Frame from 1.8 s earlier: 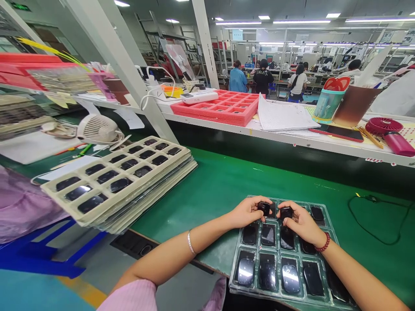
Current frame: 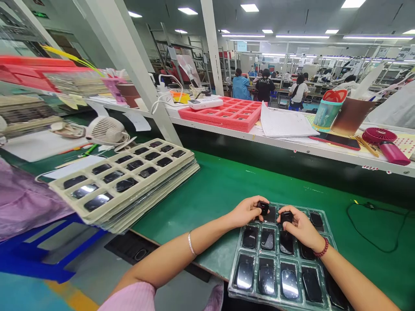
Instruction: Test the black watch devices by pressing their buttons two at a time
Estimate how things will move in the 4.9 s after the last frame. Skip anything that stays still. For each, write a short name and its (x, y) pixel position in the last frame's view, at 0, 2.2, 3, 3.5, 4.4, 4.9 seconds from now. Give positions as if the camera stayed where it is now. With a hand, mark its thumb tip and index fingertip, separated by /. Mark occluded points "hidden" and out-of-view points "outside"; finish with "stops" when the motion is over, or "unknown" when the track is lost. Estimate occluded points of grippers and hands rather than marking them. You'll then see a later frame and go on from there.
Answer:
black watch device: (263, 207) (266, 201) (230, 267) (258, 216) (268, 206) (272, 206)
black watch device: (287, 217) (281, 223) (305, 222) (320, 222) (285, 209) (284, 205)
left hand: (264, 213)/(269, 205) (270, 212)/(273, 200) (198, 295)/(246, 239) (236, 252)/(262, 209) (270, 216)/(275, 204) (274, 208)/(278, 196)
right hand: (282, 225)/(278, 215) (295, 222)/(276, 206) unknown

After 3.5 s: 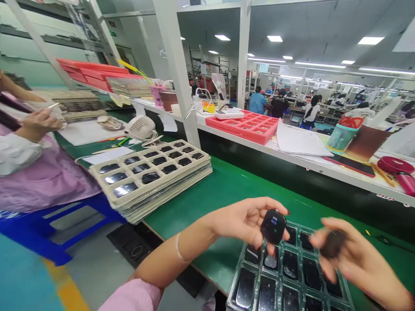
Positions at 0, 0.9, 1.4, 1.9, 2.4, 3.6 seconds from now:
black watch device: (273, 226) (276, 220) (280, 221) (279, 220) (280, 221) (276, 218)
black watch device: (333, 244) (293, 226) stops
left hand: (253, 258)/(276, 221) (277, 231)/(283, 220) (283, 223)/(286, 212) (283, 225)/(280, 215) (284, 226)/(280, 215) (277, 224)/(281, 214)
right hand: (324, 258)/(308, 225) (290, 232)/(285, 217) (296, 225)/(291, 212) (293, 229)/(287, 216) stops

